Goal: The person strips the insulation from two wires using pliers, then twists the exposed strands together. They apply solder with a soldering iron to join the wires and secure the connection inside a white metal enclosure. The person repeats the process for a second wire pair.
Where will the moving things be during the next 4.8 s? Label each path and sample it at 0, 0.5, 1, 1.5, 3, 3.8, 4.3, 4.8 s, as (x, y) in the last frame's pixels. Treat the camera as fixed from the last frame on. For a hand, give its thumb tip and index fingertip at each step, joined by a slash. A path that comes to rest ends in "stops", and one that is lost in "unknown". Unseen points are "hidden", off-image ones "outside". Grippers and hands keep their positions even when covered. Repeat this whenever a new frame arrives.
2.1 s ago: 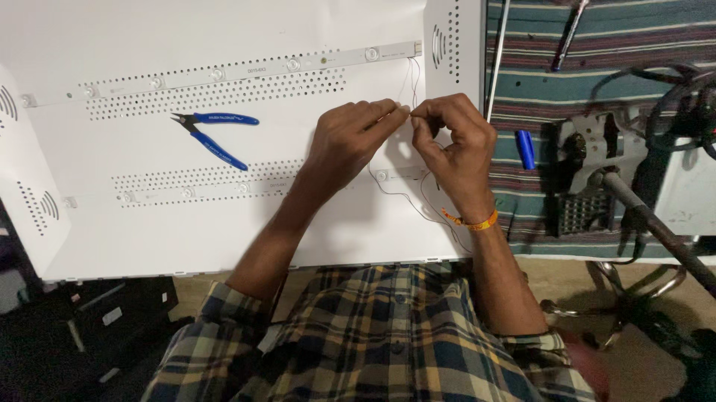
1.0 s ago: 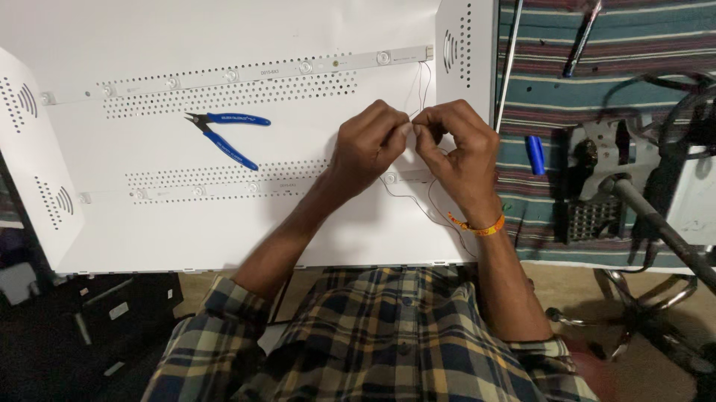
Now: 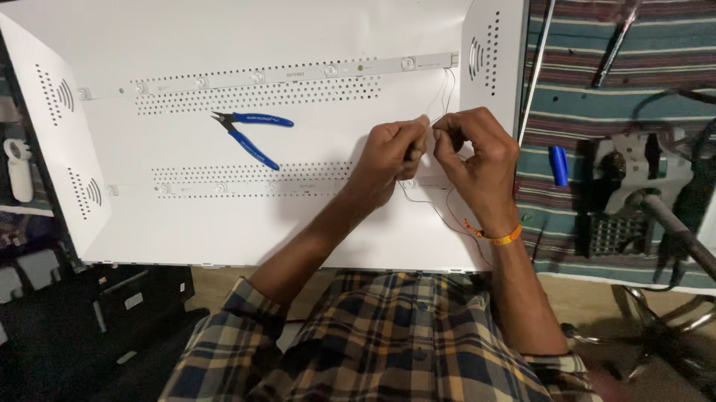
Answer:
blue solder spool: hidden hidden hidden hidden (404, 144) (393, 130) (386, 131) hidden
thin red wire pair: (436, 125) (443, 129) (443, 128) (438, 134) (456, 130) (441, 104) stops
thin black wire pair: (427, 203) (427, 203) (427, 203) (427, 203) (427, 203) (427, 203) (408, 155) (450, 143)
left hand: (418, 120)/(421, 141) (427, 134)/(427, 127) (419, 128)/(416, 136) (419, 139)/(422, 136) (410, 122)/(403, 142) (405, 140)/(397, 115) (405, 132)/(395, 108) (445, 118)/(445, 110)
right hand: (440, 131)/(441, 124) (441, 130)/(442, 125) (441, 133)/(443, 127) (438, 138)/(437, 133) (448, 131)/(449, 124) (487, 153)/(488, 142) (395, 147)/(414, 151) (441, 148)/(452, 159)

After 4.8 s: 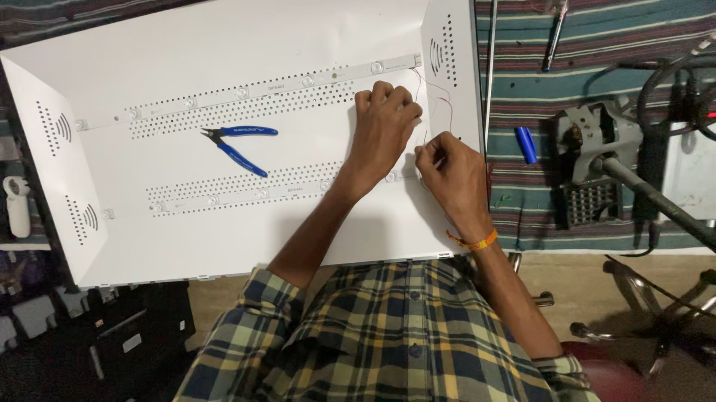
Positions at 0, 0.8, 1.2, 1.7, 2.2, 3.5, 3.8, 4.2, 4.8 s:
thin black wire pair: (424, 140) (416, 175) (416, 176) (424, 169) (409, 175) (415, 173) (417, 168) stops
left hand: (419, 121)/(418, 113) (401, 112)/(405, 115) (402, 111)/(409, 112) (411, 133)/(406, 123) (400, 109)/(403, 112) (403, 106)/(402, 105) (401, 105)/(398, 102) (397, 103)/(398, 100) (398, 110)/(405, 93)
right hand: (418, 148)/(430, 157) (420, 122)/(420, 116) (422, 122)/(424, 121) (450, 129)/(453, 133) (412, 128)/(414, 123) (411, 113)/(415, 104) (408, 105)/(409, 98) (412, 107)/(411, 99) (416, 105)/(417, 100)

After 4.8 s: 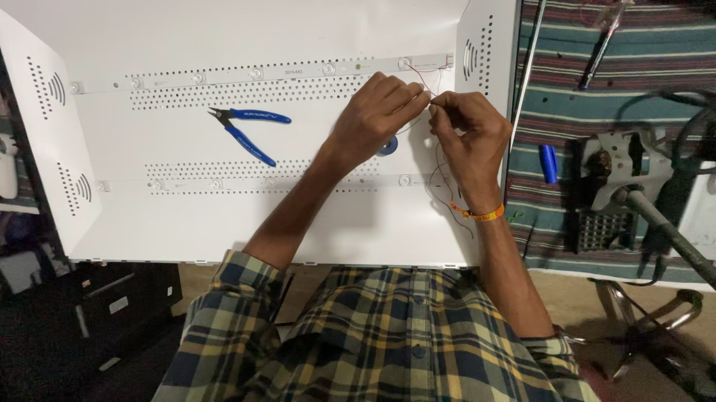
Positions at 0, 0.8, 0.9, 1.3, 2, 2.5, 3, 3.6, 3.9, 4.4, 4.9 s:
left hand: (416, 109)/(426, 91) (412, 112)/(418, 93) (412, 114)/(420, 97) (408, 98)/(408, 103) (420, 109)/(414, 107) (414, 119)/(415, 103) (409, 108)/(405, 105) (412, 115)/(408, 118) (408, 104)/(401, 128) (408, 123)/(410, 113) (408, 106)/(404, 115)
right hand: (436, 106)/(437, 101) (435, 109)/(434, 99) (432, 109)/(432, 99) (431, 110)/(431, 101) (429, 111)/(429, 102) (428, 113)/(427, 105) (427, 113)/(426, 105) (423, 118)/(423, 107) stops

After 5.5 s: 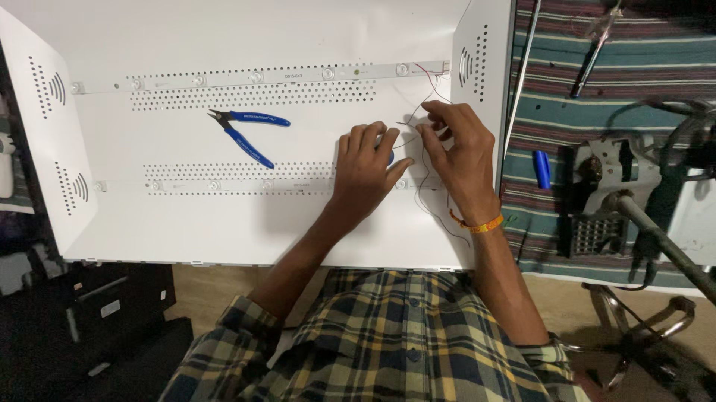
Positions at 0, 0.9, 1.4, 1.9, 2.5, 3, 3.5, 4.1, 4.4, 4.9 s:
blue solder spool: (389, 157) hidden hidden (408, 73) (408, 73) (444, 43) (427, 61) stops
grey soldering iron: (665, 247) (665, 247) (665, 247) (665, 247) (665, 247) (665, 247) (665, 247) (665, 247) (665, 247) (694, 248)
thin black wire pair: (424, 179) (428, 165) (427, 168) (424, 164) (437, 182) (436, 181) (435, 164) (409, 169) stops
left hand: (409, 163)/(395, 133) (380, 108)/(393, 95) (397, 83)/(424, 62) (417, 121)/(412, 111) (428, 134)/(428, 123) (425, 122)/(426, 111) (427, 110)/(427, 104) (428, 112)/(426, 102) (418, 105)/(424, 98) (423, 99)/(420, 79)
right hand: (423, 126)/(427, 105) (444, 139)/(447, 126) (425, 126)/(428, 122) (425, 130)/(426, 126) (431, 95)/(432, 78) (440, 60)/(448, 27) (463, 60)/(470, 45) (547, 158)/(544, 155) (635, 241)/(621, 248) (690, 240)/(691, 229)

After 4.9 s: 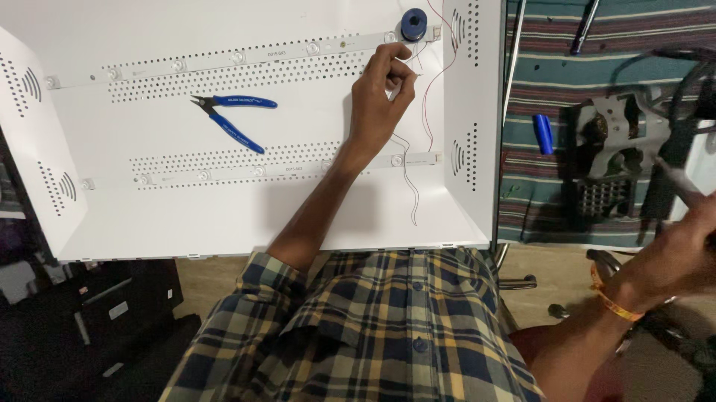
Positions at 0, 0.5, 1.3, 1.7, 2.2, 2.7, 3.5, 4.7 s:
grey soldering iron: (703, 207) (501, 164) (484, 146) stops
left hand: (413, 76)/(407, 54) (414, 77)/(408, 61) (417, 80)/(411, 67) stops
right hand: (697, 202)/(697, 191) (488, 142)/(504, 137) (464, 128)/(478, 123) stops

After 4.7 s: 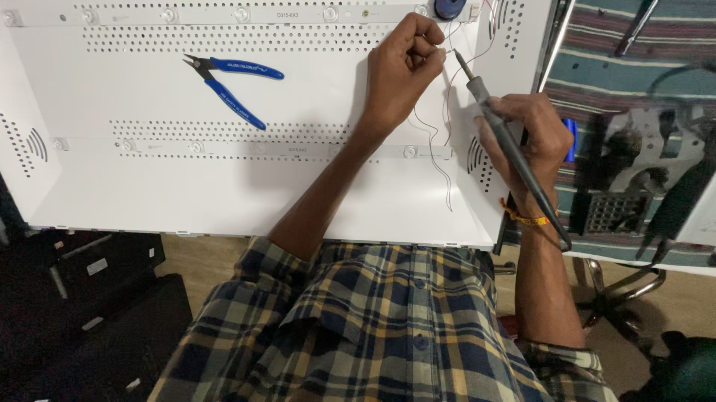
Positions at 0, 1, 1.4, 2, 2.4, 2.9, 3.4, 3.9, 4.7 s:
grey soldering iron: (506, 138) (516, 134) (533, 131) (534, 131) (532, 132) (526, 135) (527, 134) (522, 144) (468, 149)
thin red wire pair: (492, 33) (492, 33) (486, 20) (431, 86) (436, 57) (432, 65) (443, 67) (428, 63) (435, 61)
thin black wire pair: (434, 130) (417, 141) (413, 128) stops
left hand: (440, 53)/(436, 44) (436, 55)/(437, 47) outside outside (439, 44)/(438, 36) (431, 56)/(431, 54) (439, 65)/(440, 60) (428, 51)/(425, 47) (434, 50)/(429, 51)
right hand: (483, 115)/(497, 108) (494, 113)/(510, 106) (518, 107)/(539, 101) (518, 108)/(538, 101) (516, 109)/(536, 102) (509, 113)/(527, 106) (510, 111)/(530, 104) (503, 117)/(519, 113) (458, 121)/(473, 118)

